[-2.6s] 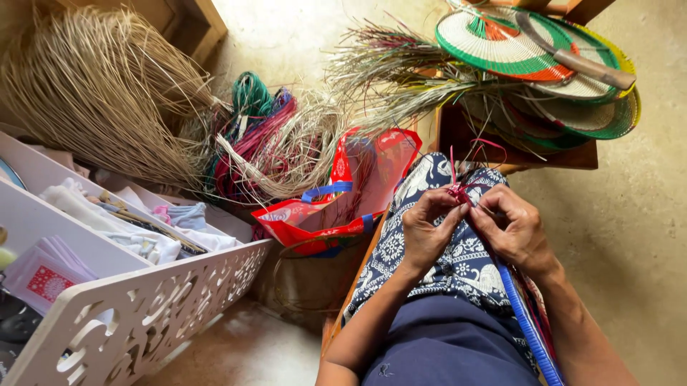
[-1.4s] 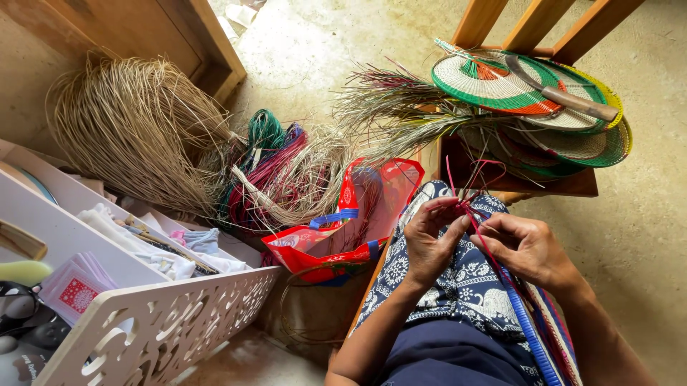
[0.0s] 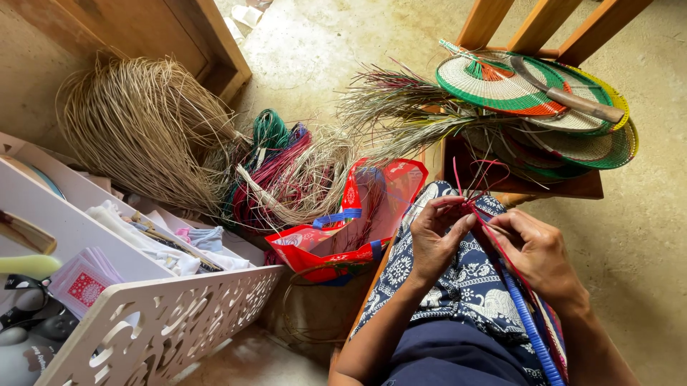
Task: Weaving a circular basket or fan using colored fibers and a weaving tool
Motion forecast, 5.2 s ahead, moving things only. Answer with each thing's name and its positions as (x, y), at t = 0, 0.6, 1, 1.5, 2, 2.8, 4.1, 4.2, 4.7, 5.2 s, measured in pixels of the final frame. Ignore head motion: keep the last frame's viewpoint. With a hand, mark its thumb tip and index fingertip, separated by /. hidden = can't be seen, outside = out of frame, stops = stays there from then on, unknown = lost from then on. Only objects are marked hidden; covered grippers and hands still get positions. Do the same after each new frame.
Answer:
woven fan with blue rim and red handle: (521, 298) (519, 291) (533, 319) (535, 327) (540, 328) (540, 333) (532, 331) (532, 332) (529, 326) (529, 326)
thin metal weaving needle: (494, 226) (534, 184) hidden hidden hidden (486, 236) (485, 238) (483, 237) hidden hidden
left hand: (475, 219)/(462, 201) (474, 218)/(464, 199) (473, 222)/(464, 199) (476, 226)/(468, 206) (483, 240)/(480, 223) (484, 243)/(479, 227) (476, 227)/(475, 226) (474, 227)/(474, 227) (471, 220)/(463, 233) (480, 262)/(477, 258)
right hand: (485, 231)/(488, 229) (543, 211)/(542, 196) (489, 234)/(481, 208) (484, 230)/(478, 211) (498, 245)/(490, 228) (495, 245)/(488, 235) (487, 241)/(488, 238) (486, 239)/(485, 237) stops

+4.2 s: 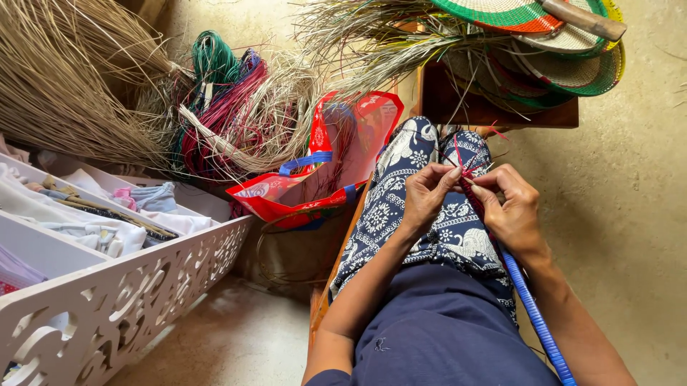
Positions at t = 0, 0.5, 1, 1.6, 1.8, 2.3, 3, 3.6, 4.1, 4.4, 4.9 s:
left hand: (460, 169)/(459, 169) (459, 163)/(449, 178) (468, 211)/(464, 205) (461, 165)/(452, 166) (458, 161)/(452, 165) (457, 165)/(451, 169) (457, 167)/(450, 170) (461, 173)/(454, 176) (455, 173)/(451, 171) (453, 179)/(443, 161) (462, 181)/(462, 165)
right hand: (473, 183)/(473, 181) (473, 182)/(470, 178) (474, 180)/(472, 176) (471, 179)/(469, 178) (470, 180)/(467, 179) (468, 181)/(466, 180) (469, 182)/(468, 181) (477, 188)/(477, 184) (459, 182)/(458, 179) (457, 183)/(456, 183) (480, 191)/(478, 187)

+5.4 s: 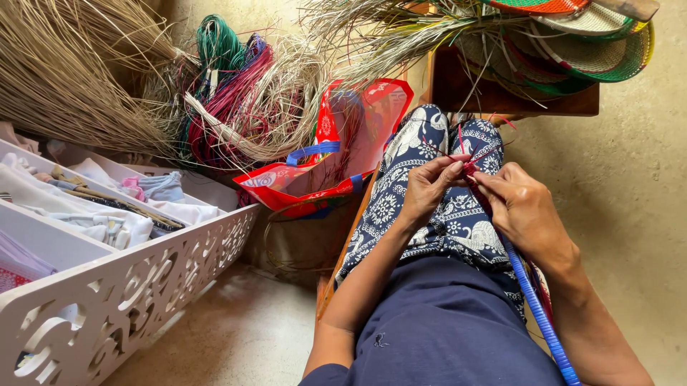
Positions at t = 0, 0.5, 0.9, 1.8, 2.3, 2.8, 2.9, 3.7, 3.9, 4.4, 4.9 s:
left hand: (461, 166)/(469, 157) (462, 165)/(465, 154) (459, 163)/(461, 154) (459, 256)/(457, 248) (474, 205)/(472, 201) (459, 165)/(450, 163) (461, 166)/(454, 164) (462, 168)/(457, 169) (464, 171)/(460, 167) (467, 169)/(462, 165) (471, 185)/(470, 155)
right hand: (482, 188)/(471, 171) (479, 185)/(468, 176) (477, 174)/(471, 175) (471, 172)/(470, 170) (471, 173)/(469, 171) (472, 176)/(469, 172) (471, 175)/(467, 173) (487, 181)/(481, 181) (485, 180)/(484, 178) (467, 176)/(472, 167) (500, 201)/(498, 207)

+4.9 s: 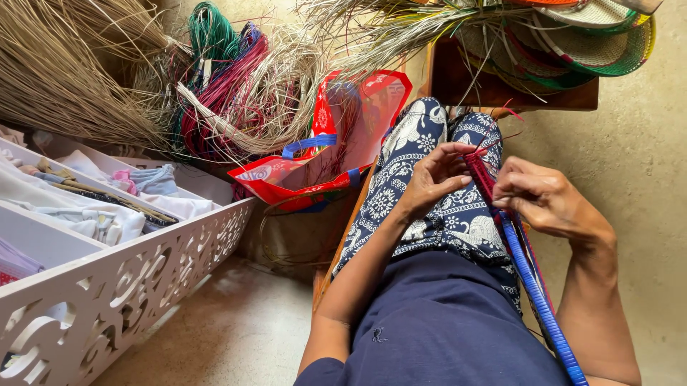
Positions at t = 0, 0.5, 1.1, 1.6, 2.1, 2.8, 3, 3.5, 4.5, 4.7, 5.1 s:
thin metal weaving needle: hidden hidden hidden (476, 169) hidden hidden hidden hidden (479, 172) (486, 175) (496, 180)
left hand: (472, 181)/(472, 150) (468, 164)/(469, 152) (467, 165)/(466, 155) (468, 160)/(464, 148) (436, 146)/(442, 146) (462, 182)/(461, 193) (479, 200)/(477, 198) (480, 192)/(479, 188) (461, 164)/(456, 161) (465, 164)/(460, 163) (468, 163)/(464, 162)
right hand: (502, 197)/(500, 204) (495, 182)/(482, 166) (486, 183)/(477, 167) (480, 173)/(479, 172) (478, 169)/(481, 169) (477, 173)/(480, 169) (478, 173)/(480, 169) (479, 175)/(481, 170) (485, 177)/(481, 173) (481, 182)/(483, 173) (474, 187)/(494, 182)

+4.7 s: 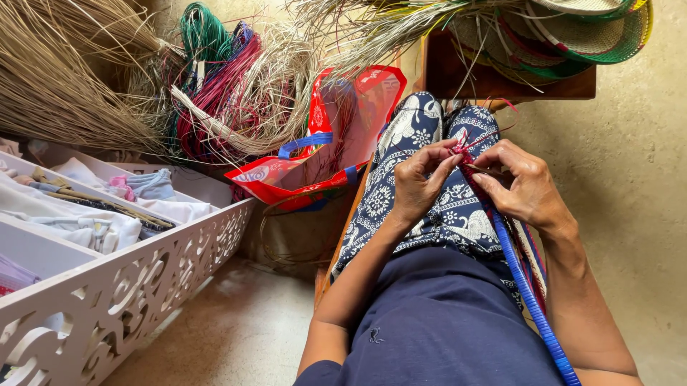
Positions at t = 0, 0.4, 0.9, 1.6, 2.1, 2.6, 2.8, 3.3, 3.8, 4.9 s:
woven fan with blue rim and red handle: (518, 259) (519, 257) (517, 257) (517, 257) (519, 255) (523, 256) (527, 259) (546, 275) (573, 282) (567, 296)
thin metal weaving needle: (480, 169) (490, 173) (489, 172) hidden hidden hidden hidden hidden (542, 168) (533, 164)
left hand: (457, 159)/(453, 158) (461, 158)/(457, 157) (463, 162)/(459, 157) (463, 167)/(460, 161) (470, 173)/(454, 153) (477, 168)/(470, 147) (474, 170)/(473, 144) (494, 166)/(489, 140) (531, 169)/(522, 138) (532, 175)/(523, 146)
right hand: (475, 176)/(477, 167) (468, 181)/(488, 175) (470, 180)/(484, 173) (470, 176)/(472, 165) (480, 184)/(488, 192) (505, 164)/(494, 155) (492, 175)/(482, 158) (506, 171)/(498, 156) (553, 183)/(548, 163) (540, 174)/(536, 158)

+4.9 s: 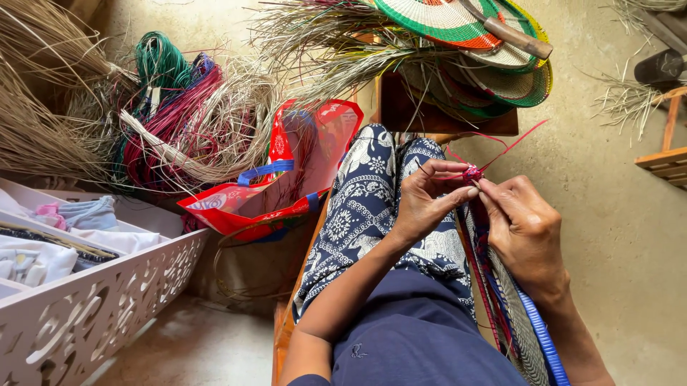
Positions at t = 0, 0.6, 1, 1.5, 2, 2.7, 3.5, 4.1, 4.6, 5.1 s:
woven fan with blue rim and red handle: (513, 300) (513, 297) (510, 291) (499, 287) (500, 287) (496, 288) (495, 299) stops
left hand: (475, 195)/(466, 170) (473, 196)/(465, 172) (478, 195)/(466, 173) (452, 179)/(450, 170) (473, 207)/(481, 211) (427, 164)/(428, 165) (458, 202)/(456, 196) (494, 251)/(511, 253) (473, 220)/(475, 218) (445, 219)/(433, 176)
right hand: (482, 193)/(478, 179) (481, 196)/(477, 180) (491, 195)/(486, 181) (456, 195)/(462, 181) (473, 196)/(476, 184) (462, 202)/(467, 190) (483, 222)/(490, 209) (492, 219)/(501, 211) (487, 225)/(491, 210) (469, 224)/(477, 214)

